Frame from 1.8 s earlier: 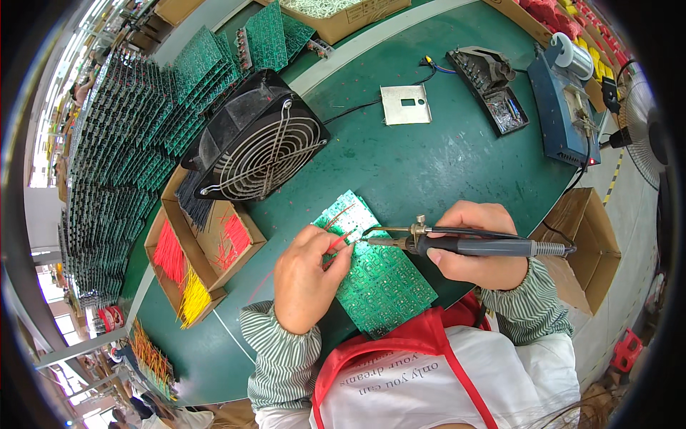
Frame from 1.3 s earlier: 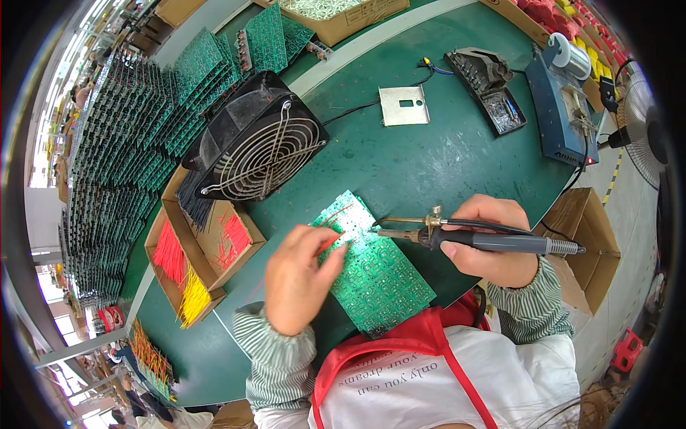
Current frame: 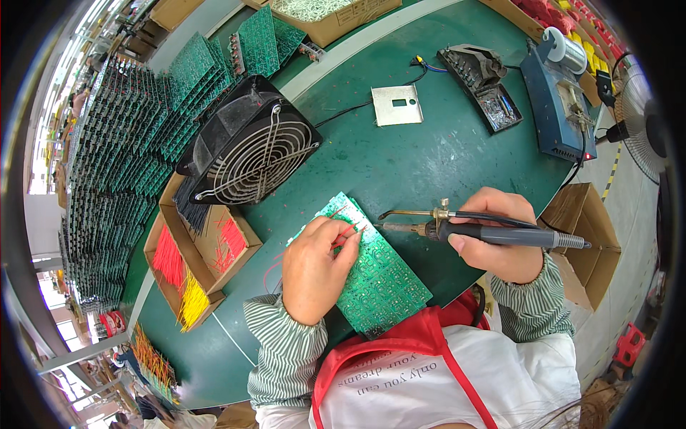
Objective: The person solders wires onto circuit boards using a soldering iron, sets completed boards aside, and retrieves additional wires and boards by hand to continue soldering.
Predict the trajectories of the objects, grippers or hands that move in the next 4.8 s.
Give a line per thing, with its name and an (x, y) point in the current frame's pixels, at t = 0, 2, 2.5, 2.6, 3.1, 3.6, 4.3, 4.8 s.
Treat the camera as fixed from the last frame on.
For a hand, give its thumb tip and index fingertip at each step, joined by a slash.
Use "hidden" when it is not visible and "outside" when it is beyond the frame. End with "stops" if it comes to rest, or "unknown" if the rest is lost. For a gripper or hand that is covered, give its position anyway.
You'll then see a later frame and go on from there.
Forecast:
grey soldering iron: (488, 233) (464, 276) (466, 276) (469, 276) (482, 268) (486, 261) (448, 247) (399, 269)
bunch of red wires: (343, 240) (330, 288) (334, 287) (333, 284) (348, 275) (350, 271) hidden hidden
left hand: (355, 238)/(346, 237) (344, 283)/(336, 282) (345, 283)/(338, 282) (337, 284)/(332, 282) (359, 272)/(351, 271) (360, 270)/(354, 270) (179, 283)/(176, 282) (178, 247)/(172, 248)
right hand: (453, 241)/(460, 225) (430, 287)/(436, 271) (433, 286)/(440, 268) (436, 285)/(442, 269) (449, 276)/(456, 260) (455, 269)/(460, 252) (428, 256)/(435, 237) (384, 282)/(389, 257)

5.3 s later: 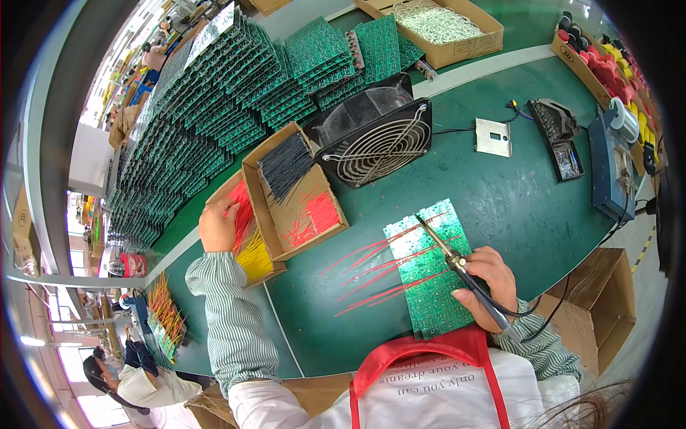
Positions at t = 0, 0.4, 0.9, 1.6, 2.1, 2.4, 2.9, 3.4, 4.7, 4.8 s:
grey soldering iron: (472, 282) (480, 282) (512, 276) (519, 269) (524, 267) (527, 270) (547, 279) (556, 285) (546, 304) (538, 312)
bunch of red wires: (237, 209) (240, 208) (237, 215) (236, 234) (255, 297) (270, 303) (373, 278) (443, 264) (356, 283) (387, 304)
left hand: (236, 206)/(230, 202) (235, 204)/(234, 199) (234, 215)/(236, 208) (238, 240)/(237, 239) (271, 300)/(273, 295) (305, 299)/(303, 299) (371, 280)/(369, 272) (456, 266)/(447, 263) (361, 284)/(359, 276) (384, 301)/(384, 295)
right hand: (450, 296)/(466, 267) (458, 296)/(475, 266) (488, 285)/(505, 257) (498, 283)/(514, 254) (505, 282)/(520, 254) (509, 285)/(524, 256) (527, 288)/(538, 266) (535, 288)/(540, 275) (523, 308)/(532, 294) (514, 315)/(523, 301)

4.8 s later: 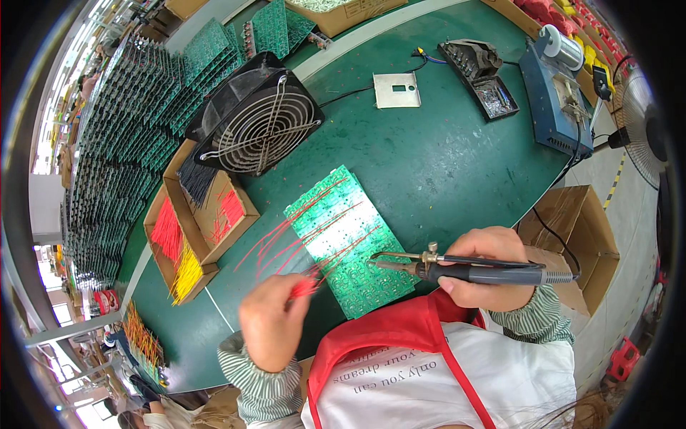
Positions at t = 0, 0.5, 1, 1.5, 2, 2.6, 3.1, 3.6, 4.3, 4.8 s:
grey soldering iron: (474, 272) (448, 286) (449, 281) (466, 276) (463, 276) (470, 275) (462, 277) (472, 273) (485, 268) (483, 266)
bunch of red wires: (302, 289) (320, 287) (323, 285) (327, 283) (342, 276) (285, 287) (341, 276) (341, 276) (357, 265) (360, 263)
left hand: (299, 286)/(296, 279) (336, 289)/(327, 283) (335, 290)/(329, 285) (331, 284)/(325, 281) (351, 281)/(345, 273) (295, 276)/(287, 271) (351, 281)/(343, 276) (348, 283)/(342, 277) (366, 268)/(357, 266) (367, 270)/(357, 267)
right hand: (443, 281)/(451, 263) (419, 298)/(423, 283) (419, 292)/(425, 279) (437, 286)/(443, 270) (433, 286)/(440, 270) (440, 286)/(447, 269) (433, 286)/(439, 271) unknown

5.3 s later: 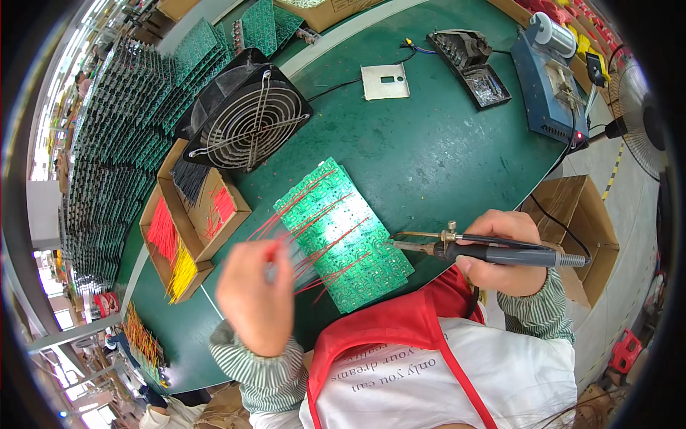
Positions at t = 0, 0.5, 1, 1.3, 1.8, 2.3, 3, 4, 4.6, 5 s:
grey soldering iron: (491, 253) (493, 249) (499, 252) (481, 280) (452, 299) (459, 295) (472, 289) (481, 286) (493, 281) (488, 280)
bunch of red wires: (273, 252) (366, 247) (365, 249) (282, 285) (331, 302) (331, 301) (345, 298) (342, 299) (362, 285) (364, 283)
left hand: (286, 249)/(278, 249) (374, 250)/(365, 249) (370, 251)/(362, 251) (288, 282)/(283, 279) (343, 303)/(336, 299) (342, 305)/(335, 301) (355, 295)/(346, 294) (347, 300)/(342, 296) (372, 285)/(363, 283) (376, 281)/(366, 281)
right hand: (461, 263)/(469, 245) (464, 258)/(471, 241) (470, 259)/(478, 242) (453, 291)/(460, 274) (423, 312)/(427, 296) (430, 306)/(437, 290) (445, 299)/(452, 286) (452, 297)/(458, 280) (465, 290)/(472, 274) (460, 289)/(466, 275)

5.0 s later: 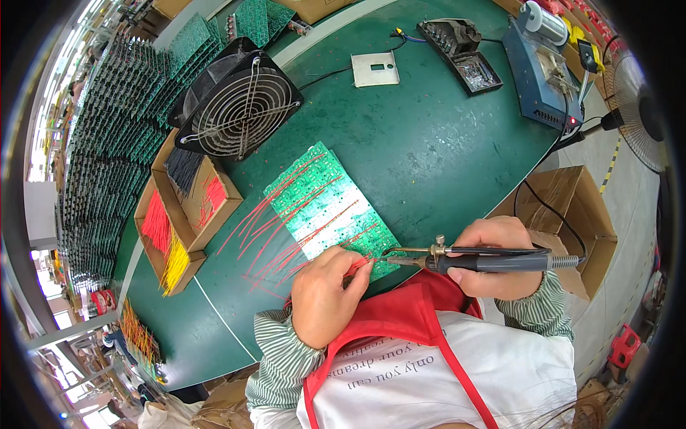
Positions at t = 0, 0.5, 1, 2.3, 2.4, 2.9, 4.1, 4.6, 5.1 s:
grey soldering iron: (482, 263) (489, 262) (502, 255) (479, 220) (478, 216) (464, 199) (434, 191) (439, 190) (440, 188)
bunch of red wires: (356, 268) (357, 268) (371, 258) hidden hidden hidden hidden hidden hidden
left hand: (368, 266)/(358, 266) (366, 266)/(359, 266) (373, 260)/(369, 257) (120, 246)/(130, 240) (109, 237)/(120, 231) (135, 211)/(135, 208) (199, 151)/(207, 133) (194, 165)/(200, 147) (200, 175)/(206, 157)
right hand: (454, 272)/(460, 258) (462, 271)/(467, 254) (475, 262)/(481, 245) (453, 227)/(458, 208) (452, 225)/(457, 207) (437, 206)/(447, 191) (406, 214)/(403, 194) (412, 215)/(406, 192) (411, 212)/(405, 187)

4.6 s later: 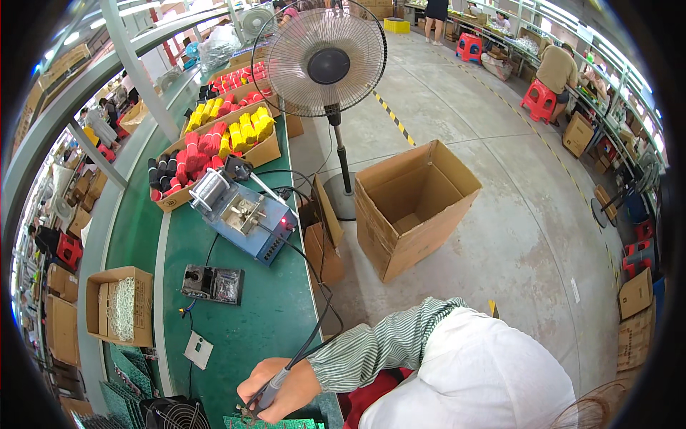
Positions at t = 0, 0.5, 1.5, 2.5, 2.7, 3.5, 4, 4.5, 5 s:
grey soldering iron: (270, 390) (269, 389) (260, 408) (256, 414) (253, 414) (250, 411) (250, 404) (249, 405) (249, 395)
right hand: (271, 416)/(262, 408) (269, 416)/(258, 407) outside outside/(249, 422) outside/(247, 423) (250, 428)/(245, 419) (249, 422)/(244, 411) (249, 422)/(244, 411) (247, 413)/(244, 403)

